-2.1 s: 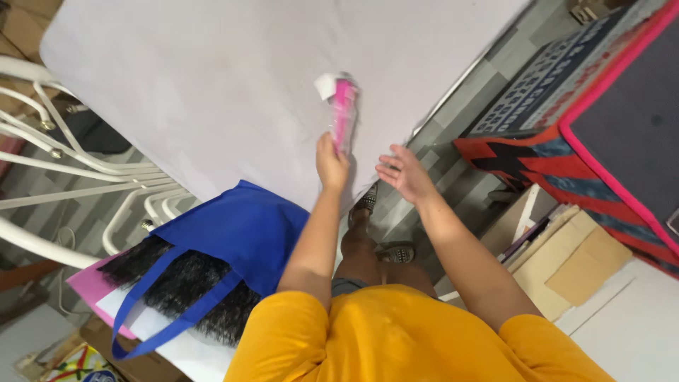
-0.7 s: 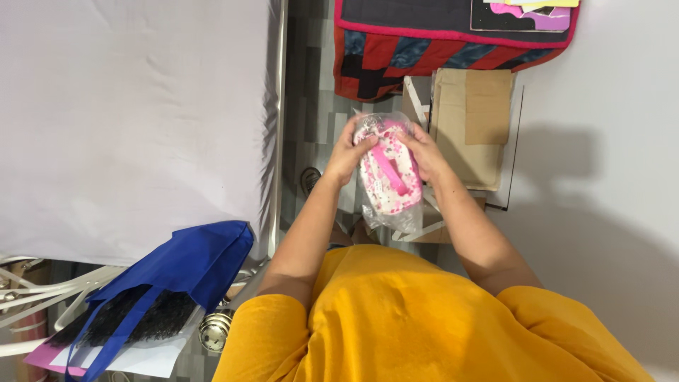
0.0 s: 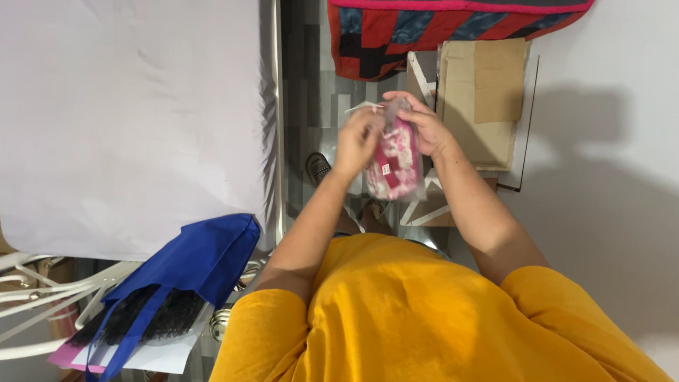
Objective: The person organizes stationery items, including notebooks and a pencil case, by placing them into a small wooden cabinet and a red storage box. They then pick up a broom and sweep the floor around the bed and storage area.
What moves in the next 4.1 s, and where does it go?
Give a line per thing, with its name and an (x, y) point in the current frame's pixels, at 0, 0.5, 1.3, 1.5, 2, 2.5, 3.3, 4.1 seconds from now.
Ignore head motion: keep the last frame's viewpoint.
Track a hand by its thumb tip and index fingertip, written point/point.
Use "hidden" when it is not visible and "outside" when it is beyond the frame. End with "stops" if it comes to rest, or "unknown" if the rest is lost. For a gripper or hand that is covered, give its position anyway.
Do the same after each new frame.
pink floral pencil case in plastic wrap: (394, 157) (413, 149) (432, 167) (445, 170) (481, 133) (516, 81) (515, 74) (515, 74)
left hand: (381, 125)/(383, 119) (402, 154)/(407, 146) (420, 130)/(420, 129) (429, 123)/(428, 121) (441, 102)/(433, 96) (412, 117)/(411, 113) (369, 163)/(366, 155) (228, 361)/(230, 345)
right hand: (397, 112)/(386, 97) (413, 115)/(419, 85) (422, 144)/(423, 127) (441, 143)/(450, 121) (476, 152)/(471, 150) (500, 104)/(495, 102) (408, 129)/(399, 132) (184, 330)/(144, 312)

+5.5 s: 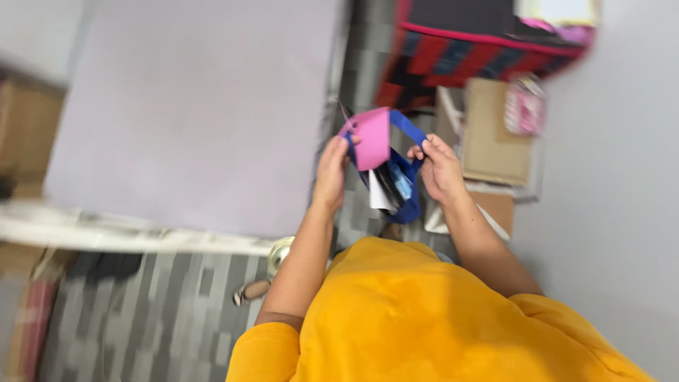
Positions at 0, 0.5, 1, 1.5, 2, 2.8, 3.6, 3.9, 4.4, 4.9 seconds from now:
blue tote bag with craft papers: (388, 180) (453, 153) (486, 194) (488, 190) (483, 190) (468, 202) (473, 211) (478, 208) (470, 213) (479, 212)
left hand: (344, 142)/(356, 139) (464, 116)/(465, 111) (525, 165)/(542, 155) (505, 177)/(523, 158) (487, 176)/(512, 156) (490, 188)/(509, 172) (492, 204)/(503, 194) (483, 214)/(480, 213) (496, 177)/(499, 181) (493, 203)/(494, 182)
right hand: (426, 140)/(424, 144) (518, 144)/(517, 139) (540, 183)/(546, 178) (537, 207)/(543, 204) (505, 185)/(525, 187) (540, 200)/(540, 194) (510, 203)/(510, 200) (546, 201)/(557, 186) (473, 212)/(480, 205) (475, 207)/(484, 193)

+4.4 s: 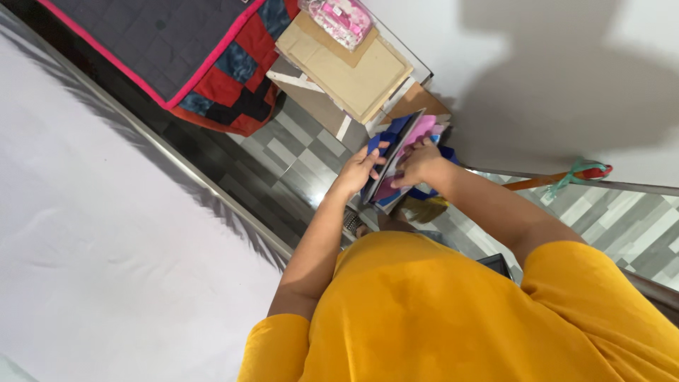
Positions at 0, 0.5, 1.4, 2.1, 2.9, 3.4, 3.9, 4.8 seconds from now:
blue tote bag with craft papers: (401, 157) (406, 150) (400, 144) (367, 121) (361, 23) (360, 3) stops
broom with orange handle: (525, 185) (525, 185) (525, 185) (525, 185) (525, 185) (525, 185) (525, 185) (504, 284)
left hand: (377, 151)/(385, 145) (396, 185)/(381, 156) (409, 174)/(409, 171) (340, 77)/(317, 39) (332, 118)/(317, 95) (359, 156)/(347, 137) (423, 243)/(417, 232) (478, 289)/(467, 282)
right hand: (395, 188)/(396, 166) (393, 181)/(388, 156) (428, 164)/(415, 125) (383, 88)/(389, 68) outside (409, 147)/(404, 127) (507, 235)/(501, 229) (558, 258)/(551, 253)

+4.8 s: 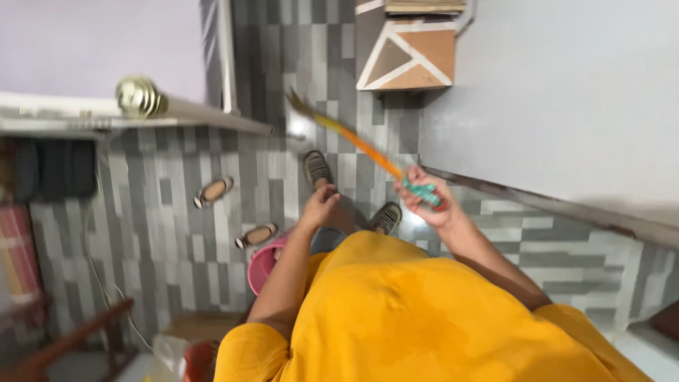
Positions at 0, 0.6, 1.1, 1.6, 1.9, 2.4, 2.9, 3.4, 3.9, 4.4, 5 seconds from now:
broom with orange handle: (359, 143) outside outside outside outside outside outside outside outside outside outside
left hand: (337, 197)/(335, 190) (293, 139)/(290, 134) (246, 15)/(247, 11) outside outside outside outside outside outside outside outside
right hand: (415, 184)/(413, 179) (338, 75)/(336, 88) outside outside outside outside outside outside outside outside outside

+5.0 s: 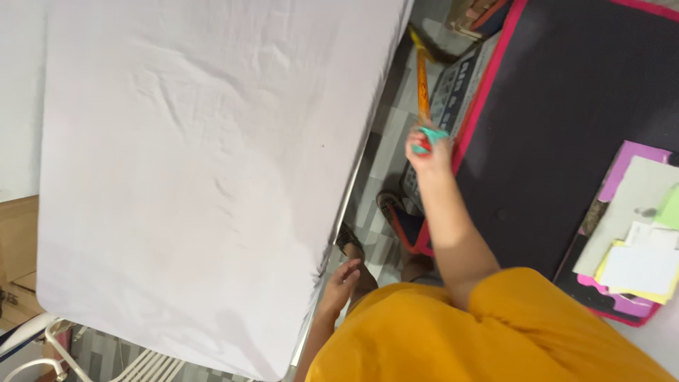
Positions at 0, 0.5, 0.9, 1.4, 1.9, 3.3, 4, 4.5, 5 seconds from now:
broom with orange handle: (422, 83) (401, 137) (432, 113) (406, 136) (393, 298) (366, 259) (380, 328) (408, 349) outside
left hand: (358, 275)/(359, 263) (362, 272)/(363, 260) (363, 270)/(363, 258) (370, 313)/(370, 300) (367, 373)/(366, 360) (377, 371)/(374, 359) outside outside outside
right hand: (426, 122)/(423, 125) (404, 178)/(405, 186) (442, 195)/(440, 181) (388, 175)/(397, 159) (434, 341)/(431, 317) (396, 287)/(389, 268) (402, 361)/(397, 352) outside outside

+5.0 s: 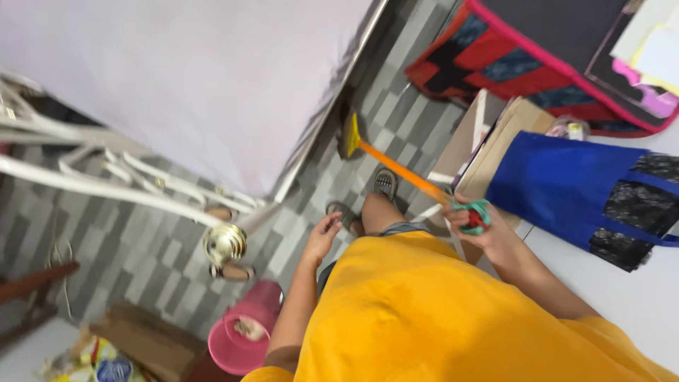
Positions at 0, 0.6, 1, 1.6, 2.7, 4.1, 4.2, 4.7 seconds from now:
broom with orange handle: (390, 164) outside outside outside outside outside outside outside
left hand: (339, 224)/(340, 214) (362, 49)/(359, 46) outside outside (391, 128)/(388, 124) outside outside outside
right hand: (459, 195)/(452, 205) outside outside outside (448, 58)/(446, 50) outside outside outside

